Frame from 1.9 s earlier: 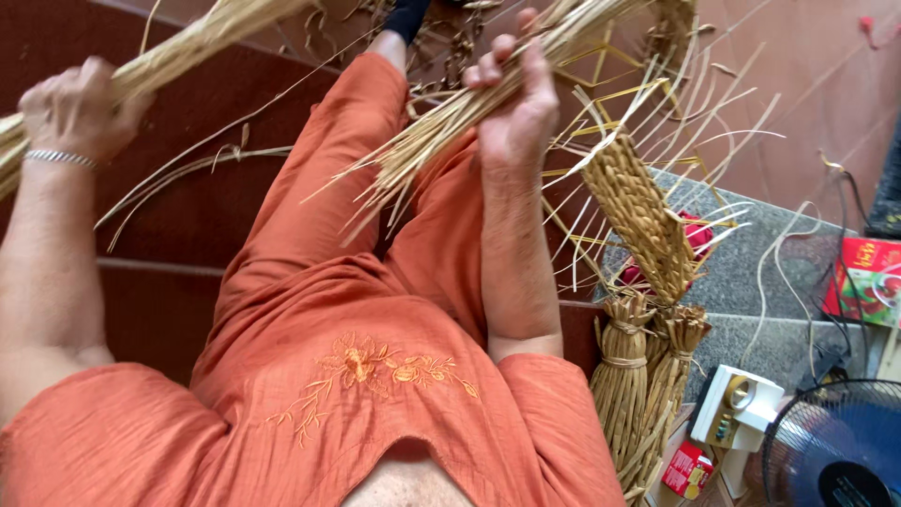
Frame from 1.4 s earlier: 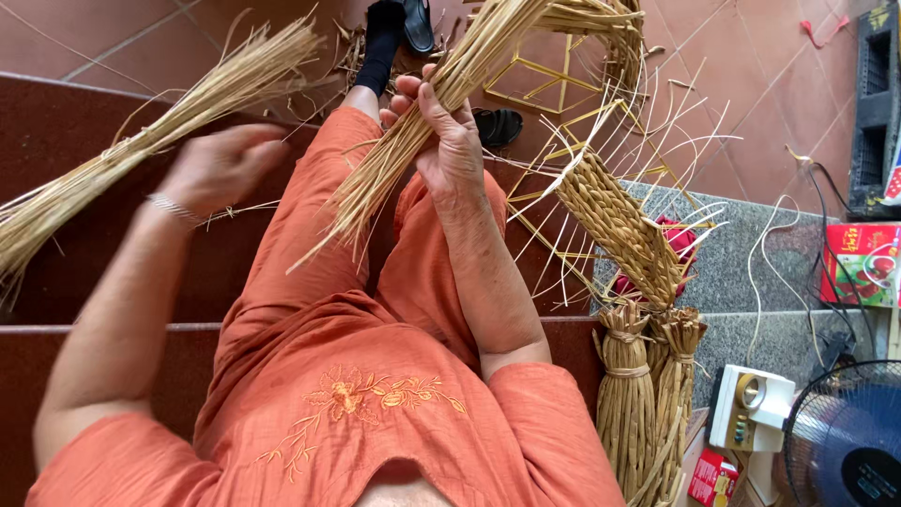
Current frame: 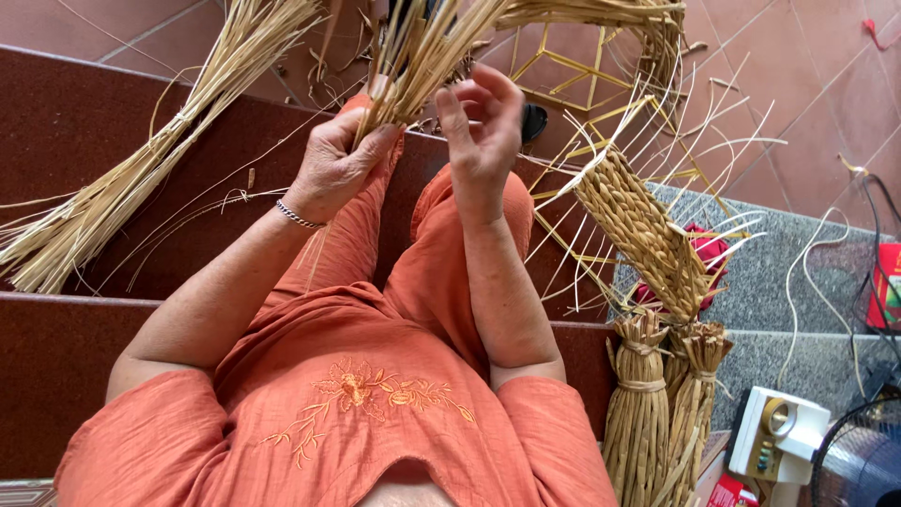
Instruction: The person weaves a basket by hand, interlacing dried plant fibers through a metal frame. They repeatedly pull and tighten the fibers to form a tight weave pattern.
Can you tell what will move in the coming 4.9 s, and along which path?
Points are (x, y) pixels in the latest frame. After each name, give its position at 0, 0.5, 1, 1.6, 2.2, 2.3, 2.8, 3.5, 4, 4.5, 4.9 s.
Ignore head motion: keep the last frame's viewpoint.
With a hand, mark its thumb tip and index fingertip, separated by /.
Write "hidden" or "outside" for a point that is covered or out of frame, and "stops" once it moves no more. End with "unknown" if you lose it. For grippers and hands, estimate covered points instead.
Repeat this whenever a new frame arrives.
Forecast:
slim bundle of pale strips: (401, 92) (341, 82) (268, 46) (389, 82) (400, 95) (400, 93) (397, 112) (376, 122) (260, 117) (338, 69) (444, 108)
short brown fiber tie: (387, 110) (421, 99) (529, 62) hidden hidden hidden hidden hidden hidden hidden hidden
left hand: (388, 128)/(401, 127) (366, 115)/(370, 108) (290, 69)/(300, 69) (371, 132)/(383, 138) (378, 130)/(394, 121) (381, 132)/(398, 114) (380, 134)/(378, 129) (343, 159)/(342, 167) (245, 168)/(243, 180) (334, 103)/(338, 105) (420, 150)/(419, 146)
right hand: (446, 99)/(466, 88) (468, 92)/(465, 95) (551, 80)/(557, 83) (431, 101)/(423, 90) (427, 109)/(428, 99) (420, 114)/(427, 95) (425, 111)/(428, 86) (468, 111)/(485, 72) (566, 98)/(584, 86) (447, 148)/(465, 99) (428, 100)/(432, 84)

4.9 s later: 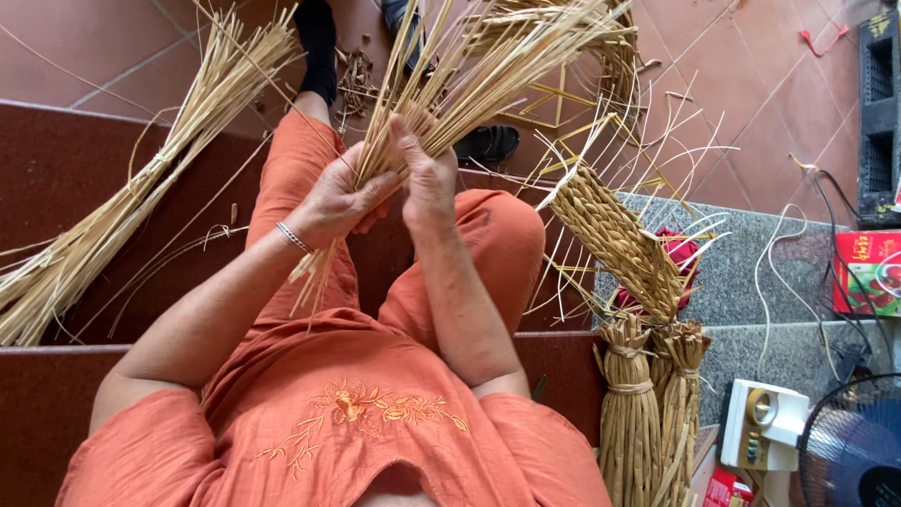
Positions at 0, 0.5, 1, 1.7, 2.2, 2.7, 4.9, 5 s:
slim bundle of pale strips: (415, 134) (401, 154) (410, 150) (432, 149) (441, 157) (446, 145) (427, 62) (427, 62)
small bunch of thin strips: hidden hidden (357, 108) (339, 109) (270, 125) (83, 79) hidden outside
left hand: (395, 174)/(394, 169) (363, 163)/(380, 154) (354, 157)/(374, 160) (346, 161)/(360, 169) (282, 134)/(301, 142) (131, 86)/(176, 100) unknown
right hand: (400, 127)/(403, 112) (407, 135)/(407, 125) (400, 136)/(397, 121) (412, 134)/(409, 131) (436, 128)/(428, 124) (416, 130)/(408, 126) (417, 33)/(393, 51) (417, 30)/(394, 45)

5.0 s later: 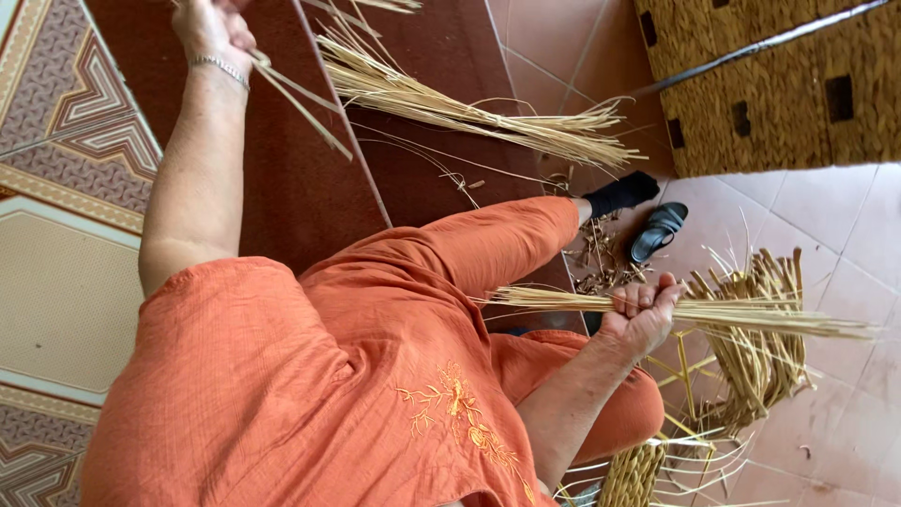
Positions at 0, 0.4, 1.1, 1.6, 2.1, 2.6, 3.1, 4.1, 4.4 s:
slim bundle of pale strips: (669, 308) (671, 317) (648, 322) (645, 337) (643, 366) (665, 428) (678, 484) stops
small bunch of thin strips: (265, 65) (368, 89) (589, 238) (588, 258) (589, 279) (572, 267) (566, 228) (611, 293) (603, 351)
long brown fiber strand: hidden hidden (636, 258) (628, 301) (628, 327) (625, 373) (642, 411) hidden hidden
left hand: outside (382, 29)/(396, 32) (562, 261)/(571, 252) (577, 268)/(574, 273) (571, 299)/(576, 297) (556, 282)/(575, 276) (561, 230)/(562, 238) (572, 290)/(582, 291) (541, 312)/(551, 313)
right hand: (687, 292)/(667, 280) (677, 296)/(669, 284) (630, 293)/(631, 279) (632, 305)/(631, 306) (633, 333)/(639, 328) (648, 385)/(653, 385) (672, 433)/(677, 438) (669, 438)/(667, 426) (683, 454)/(692, 435)

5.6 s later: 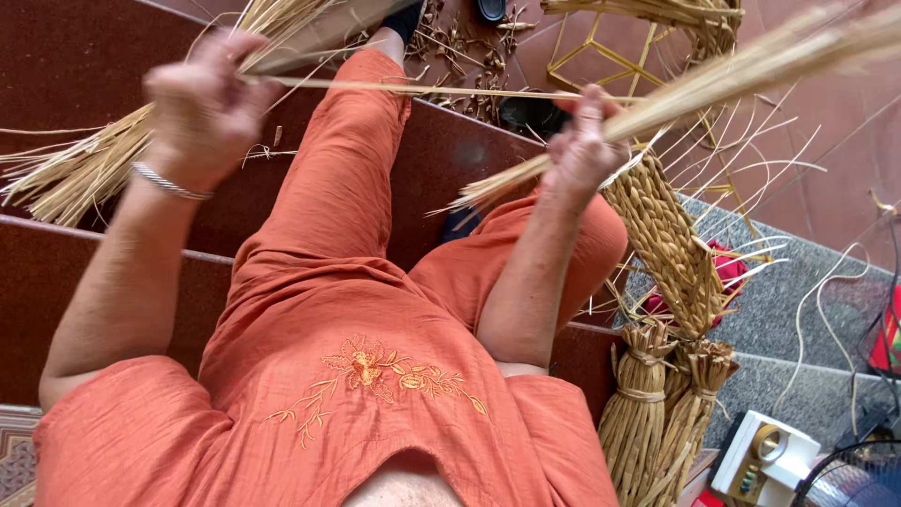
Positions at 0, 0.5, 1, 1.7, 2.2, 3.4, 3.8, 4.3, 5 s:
slim bundle of pale strips: (641, 118) (543, 57) (562, 38) (515, 76) (440, 66) (482, 83) (474, 112) (474, 86) (291, 74)
left hand: (260, 73)/(251, 55) (248, 73)/(241, 87) (136, 28)/(130, 32) (325, 20)/(337, 28) outside (370, 17)/(379, 28) (391, 129)/(399, 130) (406, 142)/(413, 107) (291, 144)/(286, 105)
right hand: (596, 90)/(592, 97) (510, 41)/(506, 36) (515, 38)/(507, 35) (493, 56)/(478, 48) (389, 107)/(389, 109) (470, 62)/(442, 59) (506, 56)/(473, 31) (491, 48)/(458, 33) (217, 107)/(234, 120)

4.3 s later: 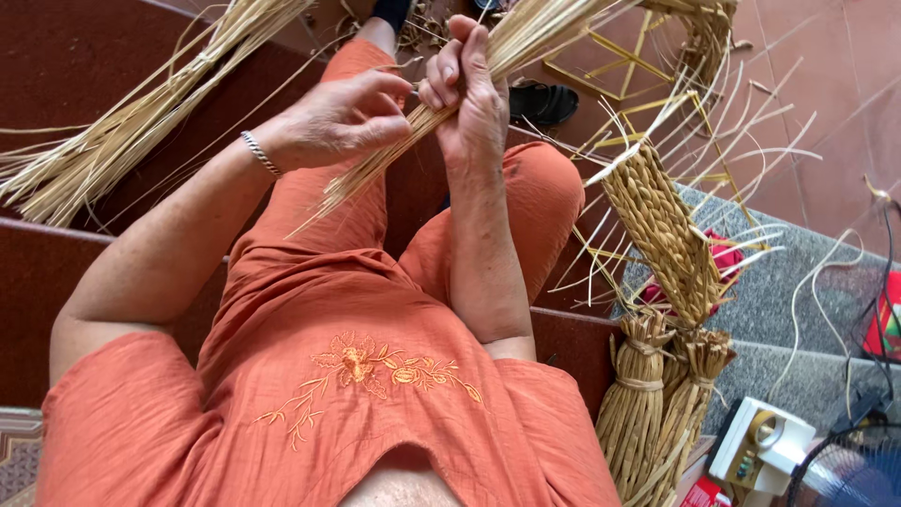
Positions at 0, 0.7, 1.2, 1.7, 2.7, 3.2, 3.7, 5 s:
slim bundle of pale strips: (472, 77) (282, 68) (269, 130) (237, 137) (240, 32) outside outside (378, 2)
left hand: (404, 137)/(410, 100) (284, 140)/(278, 99) (290, 165)/(271, 127) (278, 153)/(275, 131) outside/(277, 28) (327, 48)/(321, 12) (320, 60)/(321, 43) (255, 53)/(256, 30)
right hand: (489, 38)/(455, 23) (207, 104)/(225, 117) (189, 158)/(183, 131) (197, 176)/(189, 139) (332, 166)/(306, 155) (372, 119)/(348, 126) (402, 106)/(389, 106) (400, 110)/(393, 116)

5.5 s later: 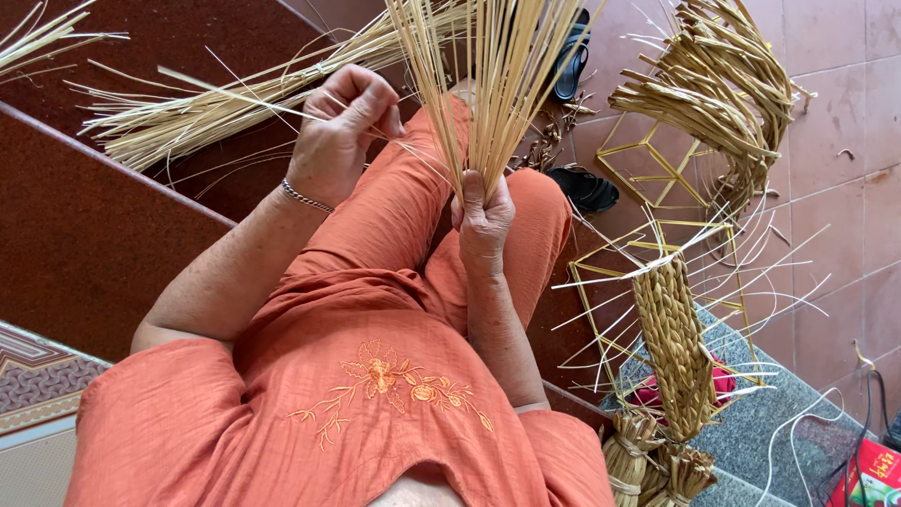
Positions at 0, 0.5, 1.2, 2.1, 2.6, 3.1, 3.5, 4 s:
slim bundle of pale strips: (483, 92) (486, 95) (470, 95) (479, 116) (440, 129) (298, 182) (370, 144) (462, 161)
dark metal scissors: hidden hidden hidden hidden hidden outside (466, 475) (491, 467)
left hand: (381, 87)/(382, 101) outside/(130, 27) (404, 81)/(419, 67) (375, 132)/(368, 80) (465, 187)/(475, 187) (385, 158)/(376, 171) (382, 148)/(356, 167) (465, 200)/(455, 205)
right hand: (474, 177)/(465, 180) (475, 179)/(462, 184) (471, 180)/(457, 195) (465, 182)/(460, 179) (429, 192)/(422, 185) (452, 305)/(473, 295) (446, 464)/(465, 471) (485, 464)/(503, 472)

